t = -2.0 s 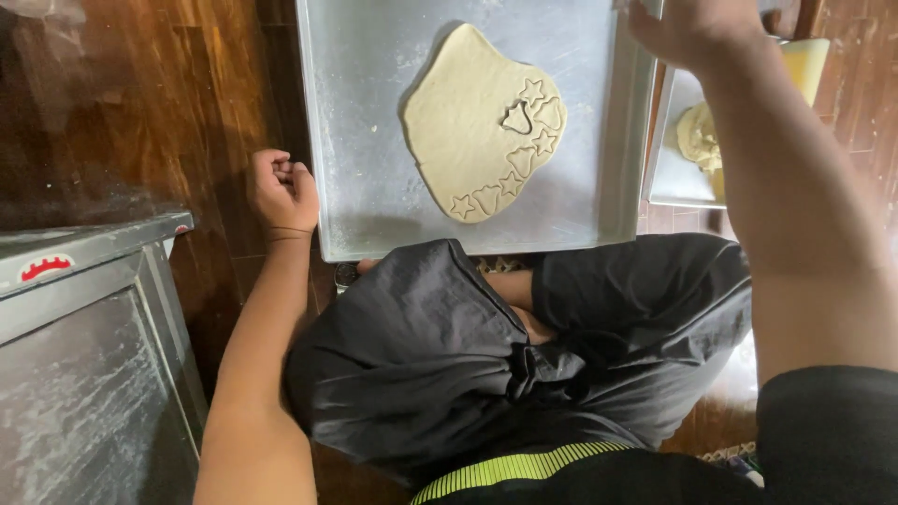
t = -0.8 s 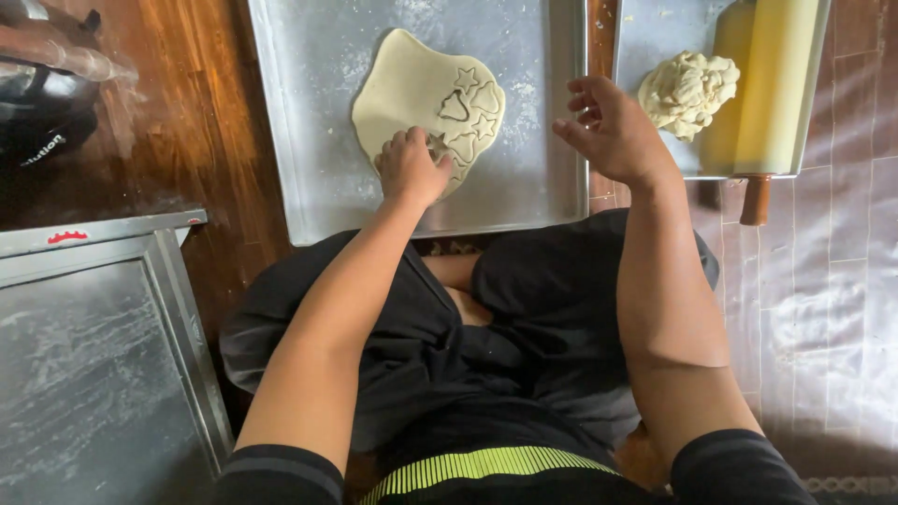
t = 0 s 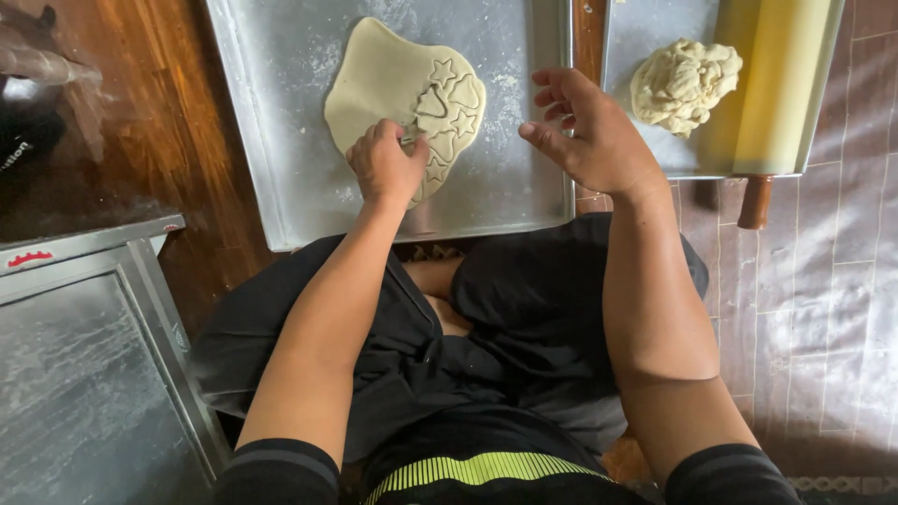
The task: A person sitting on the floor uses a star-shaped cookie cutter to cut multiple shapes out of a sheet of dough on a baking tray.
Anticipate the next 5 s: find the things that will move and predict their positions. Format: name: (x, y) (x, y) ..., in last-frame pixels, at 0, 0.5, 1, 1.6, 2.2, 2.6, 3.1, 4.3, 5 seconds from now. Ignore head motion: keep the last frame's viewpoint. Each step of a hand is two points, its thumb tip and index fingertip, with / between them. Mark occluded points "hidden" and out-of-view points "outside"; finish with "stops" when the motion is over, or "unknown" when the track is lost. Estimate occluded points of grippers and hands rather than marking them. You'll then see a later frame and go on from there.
star-shaped metal cookie cutter: (410, 136) (410, 134) (405, 130) (415, 132) (413, 135) hidden hidden (420, 146) (435, 139)
left hand: (420, 138)/(400, 136) (419, 137)/(398, 136) (407, 135)/(394, 121) (410, 132)/(407, 125) (358, 159)/(349, 143) (424, 298)/(425, 260) (401, 334)/(406, 266) (418, 328)/(432, 275) (394, 321)/(424, 276)
right hand: (526, 132)/(538, 79) (527, 130)/(541, 76) (532, 128)/(545, 75) (526, 130)/(541, 76) (514, 140)/(528, 90) (347, 135)/(350, 76) (336, 132)/(349, 66) (431, 152)/(426, 133) (445, 144)/(443, 135)

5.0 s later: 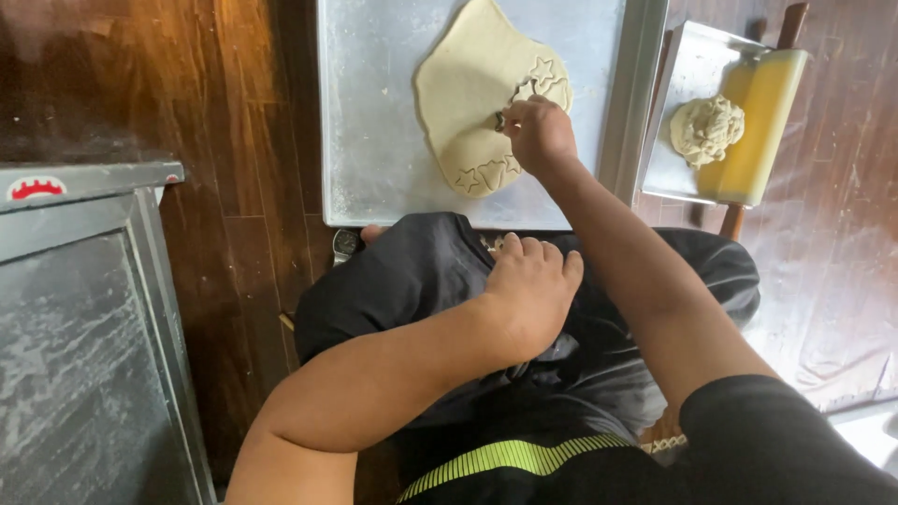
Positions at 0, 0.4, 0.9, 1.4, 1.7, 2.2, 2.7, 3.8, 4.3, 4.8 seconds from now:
bell-shaped metal cookie cutter: (525, 91) (525, 91) (525, 91) (525, 91) (525, 91) (525, 91) (525, 91) (522, 92) (569, 84) hidden
left hand: (540, 298)/(571, 254) (543, 290)/(556, 254) (536, 290)/(547, 259) (546, 288)/(540, 260) (538, 290)/(542, 260) (544, 283)/(548, 247) (545, 283)/(548, 249) (539, 286)/(544, 250) (541, 280)/(541, 251) (532, 247)/(518, 241)
right hand: (507, 129)/(507, 119) (512, 127)/(508, 128) (506, 124)/(504, 120) (568, 82)/(566, 70) (551, 77)/(547, 73) (543, 74)/(554, 68) (540, 78)/(556, 73) (529, 102)/(530, 99) (574, 88)/(575, 90) (500, 151)/(508, 152)

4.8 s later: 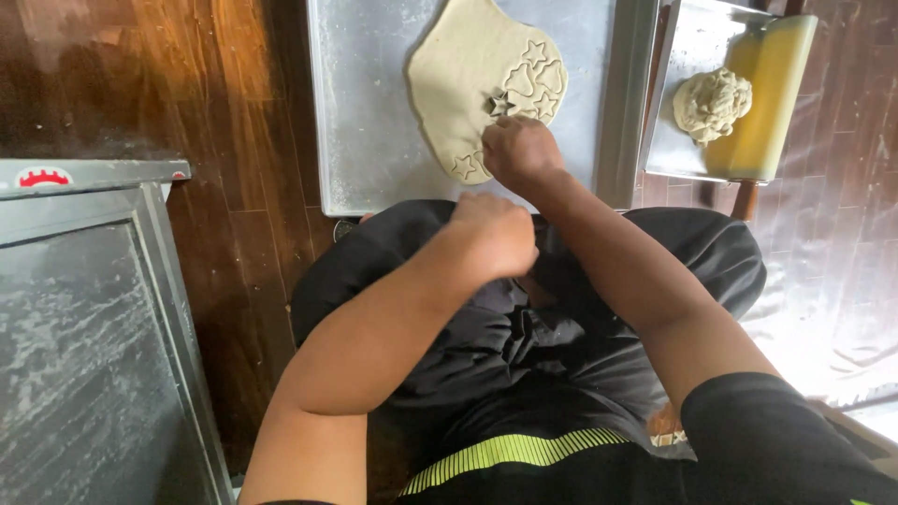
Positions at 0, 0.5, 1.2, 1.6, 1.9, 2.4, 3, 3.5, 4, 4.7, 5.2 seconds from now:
bell-shaped metal cookie cutter: hidden hidden (454, 134) (461, 128) (463, 129) (460, 132) (460, 131) (465, 134) (471, 142) stops
left hand: (521, 234)/(508, 230) (443, 147)/(439, 111) (447, 147)/(455, 112) (460, 145)/(456, 109) (462, 142)/(456, 113) (449, 132)/(442, 124) (449, 132)/(443, 131) (450, 131)/(440, 130) (451, 150)/(462, 121) (448, 143)/(454, 132) (454, 134)/(454, 131)
right hand: (490, 145)/(498, 146) (566, 198)/(568, 186) (548, 197)/(543, 172) (544, 195)/(539, 164) (545, 195)/(539, 164) (545, 194)/(540, 162) (545, 193)/(539, 160) (540, 184)/(537, 154) (485, 143)/(485, 132) (479, 139)/(478, 141) (479, 139)/(479, 143)

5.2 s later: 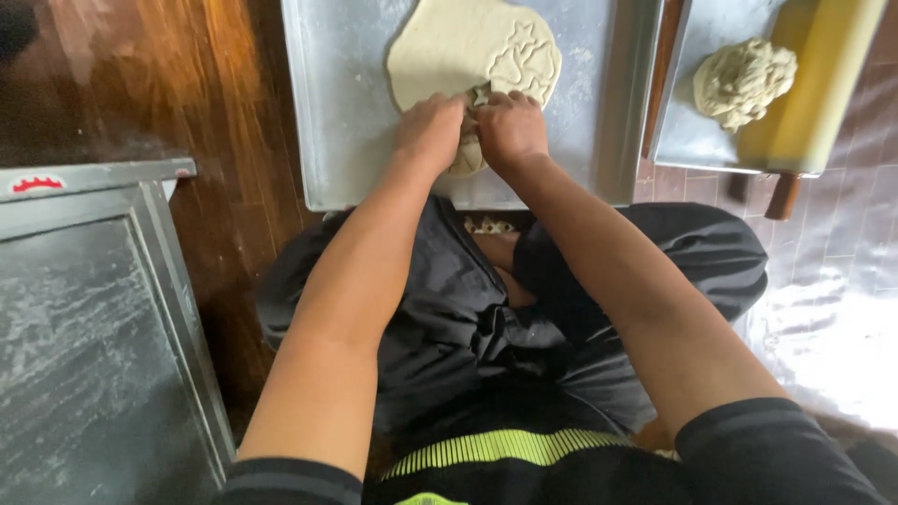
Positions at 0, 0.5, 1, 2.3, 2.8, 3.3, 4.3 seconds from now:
left hand: (452, 116)/(453, 112) (353, 63)/(328, 23) (292, 24)/outside (462, 121)/(469, 103) (465, 108)/(469, 108) (462, 108)/(461, 117) (363, 56)/(339, 23)
right hand: (481, 120)/(483, 124) (407, 82)/(413, 34) (384, 105)/(392, 39) (493, 122)/(492, 109) (497, 115)/(496, 124) (488, 119)/(495, 124) (497, 88)/(499, 98)

